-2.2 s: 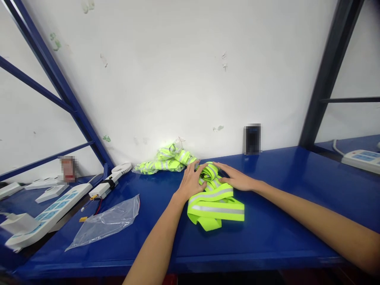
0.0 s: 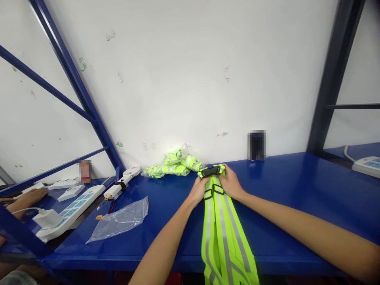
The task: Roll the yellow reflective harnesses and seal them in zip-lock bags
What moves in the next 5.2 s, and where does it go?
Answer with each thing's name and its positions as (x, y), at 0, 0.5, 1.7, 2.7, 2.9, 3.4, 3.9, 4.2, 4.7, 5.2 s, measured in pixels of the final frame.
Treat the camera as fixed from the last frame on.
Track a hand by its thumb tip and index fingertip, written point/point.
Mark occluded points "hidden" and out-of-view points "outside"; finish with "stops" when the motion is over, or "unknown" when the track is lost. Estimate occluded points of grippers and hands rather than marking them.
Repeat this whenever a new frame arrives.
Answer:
yellow reflective harness: (223, 224) (220, 227) (219, 229) (213, 227) (213, 224) (216, 219) (218, 222) (218, 219) (211, 217) (212, 217)
left hand: (210, 176)/(212, 173) (204, 173)/(206, 171) (210, 183)/(207, 172) (204, 181)/(201, 172) (197, 170)/(205, 169) (202, 170)/(214, 172) unknown
right hand: (219, 172)/(216, 169) (215, 180)/(208, 166) (215, 176)/(216, 159) (210, 180)/(214, 177) (214, 182)/(215, 169) (218, 176)/(217, 165) (221, 176)/(215, 171) (214, 176)/(210, 170) (215, 180)/(209, 167) (217, 180)/(210, 174)

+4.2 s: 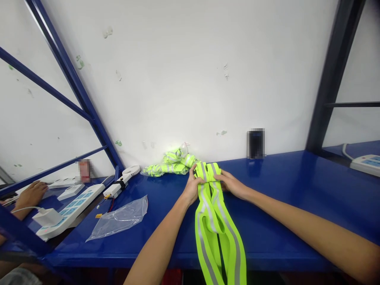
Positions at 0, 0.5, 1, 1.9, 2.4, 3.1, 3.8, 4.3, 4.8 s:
yellow reflective harness: (216, 217) (209, 215) (211, 215) (211, 197) (215, 198) (218, 193) (215, 178) (214, 172) (212, 175)
left hand: (204, 182)/(196, 165) (203, 180)/(198, 167) (203, 172)/(203, 168) (206, 179)/(200, 166) (211, 179)/(204, 165) (218, 181)/(211, 168) (214, 188)/(213, 168) (208, 185)/(209, 165) (215, 183)/(211, 170)
right hand: (213, 175)/(209, 168) (214, 179)/(208, 166) (215, 178)/(209, 173) (220, 165)/(211, 164) (221, 163)/(220, 165) (217, 172)/(217, 165) (221, 164)/(222, 159) (224, 160)/(222, 161) (219, 172)/(222, 167)

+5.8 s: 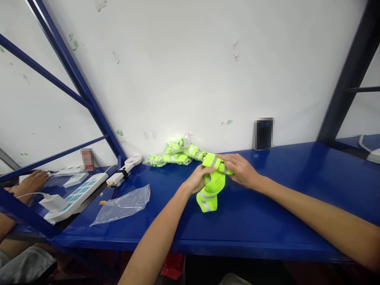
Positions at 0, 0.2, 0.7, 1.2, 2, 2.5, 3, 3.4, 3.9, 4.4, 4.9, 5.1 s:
yellow reflective harness: (213, 175) (212, 175) (217, 167) (215, 167) (216, 166) (213, 171) (215, 171) (217, 164) (215, 169) (221, 167) (216, 172) (218, 173)
clear zip-lock bag: (124, 205) (124, 205) (124, 205) (124, 205) (124, 205) (124, 205) (124, 205) (124, 205) (124, 205) (124, 205) (124, 205) (132, 201)
left hand: (216, 168)/(220, 163) (214, 164)/(218, 162) (216, 168)/(210, 154) (212, 171)/(211, 158) (217, 173)/(201, 158) (210, 173)/(199, 157) (211, 170)/(204, 158) (213, 166)/(205, 152) (211, 167)/(201, 155) (213, 164)/(210, 154) (140, 214)/(143, 179) (156, 199)/(155, 181)
right hand: (229, 169)/(221, 169) (229, 172)/(216, 169) (221, 167)/(216, 153) (222, 170)/(212, 159) (223, 169)/(213, 159) (226, 180)/(211, 168) (217, 185)/(212, 167) (219, 166)/(215, 160) (214, 182)/(213, 165) (217, 170)/(215, 165) (216, 170)/(212, 158) (219, 167)/(215, 164)

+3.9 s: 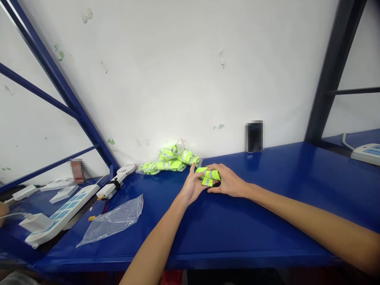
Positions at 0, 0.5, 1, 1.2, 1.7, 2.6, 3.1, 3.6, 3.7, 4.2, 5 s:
yellow reflective harness: (209, 176) (214, 174) (210, 179) (212, 180) (222, 169) (217, 180) (214, 180) (217, 182) (214, 180) (217, 186) (202, 185)
clear zip-lock bag: (114, 221) (114, 221) (114, 221) (123, 217) (193, 181) (191, 188) (191, 188) (193, 188) (192, 187) (200, 185) (205, 186)
left hand: (205, 174)/(195, 162) (206, 172)/(203, 161) (132, 230)/(135, 190) (150, 212)/(149, 191) (216, 189)/(210, 159) (220, 197)/(214, 170) (222, 194)/(212, 171) (219, 195)/(214, 173) (217, 193)/(211, 173) (223, 201)/(216, 172) (226, 194)/(224, 173)
right hand: (209, 190)/(206, 172) (211, 178)/(208, 172) (210, 177)/(205, 165) (212, 174)/(209, 171) (226, 155)/(228, 162) (215, 169)/(216, 172) (213, 170)/(214, 174) (218, 170)/(217, 168) (220, 169)/(217, 164) (227, 185)/(209, 179) (213, 183)/(213, 185)

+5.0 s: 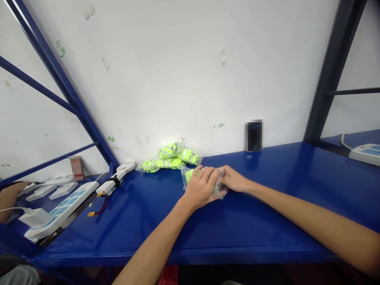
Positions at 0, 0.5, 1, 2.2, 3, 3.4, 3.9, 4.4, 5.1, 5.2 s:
yellow reflective harness: (201, 181) (197, 187) (188, 192) (188, 187) stops
clear zip-lock bag: (204, 182) (206, 184) (196, 185) (197, 184) (198, 184) (198, 185) (198, 184) (197, 184) stops
left hand: (225, 190)/(223, 170) (213, 173)/(214, 160) (203, 167)/(198, 169) (207, 170)/(208, 168) (208, 169)/(208, 171) (209, 171)/(208, 172) (208, 171)/(208, 172) (205, 170)/(206, 172) (203, 167)/(202, 170) (203, 167)/(202, 169)

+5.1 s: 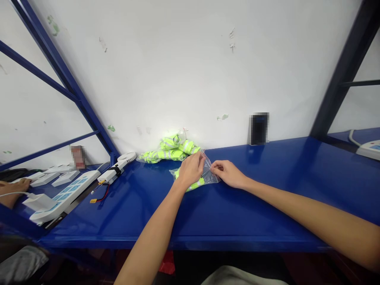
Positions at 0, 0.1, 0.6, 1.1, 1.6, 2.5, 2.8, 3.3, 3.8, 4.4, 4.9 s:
left hand: (204, 159)/(203, 162) (204, 159)/(203, 161) (200, 156)/(199, 159) (198, 155)/(198, 157) (194, 154)/(194, 155) (202, 158)/(202, 159) (200, 157)/(201, 158) (204, 162)/(201, 159) (209, 166)/(206, 163) (204, 159)/(205, 159) (206, 163)/(208, 162)
right hand: (210, 169)/(211, 173) (210, 168)/(211, 173) (210, 170)/(213, 175) (209, 170)/(210, 172) (209, 169)/(212, 175) (207, 169)/(208, 174) (208, 171)/(209, 174) (206, 172)/(207, 172) (209, 169)/(215, 179) (211, 169)/(212, 175) (217, 165)/(221, 174)

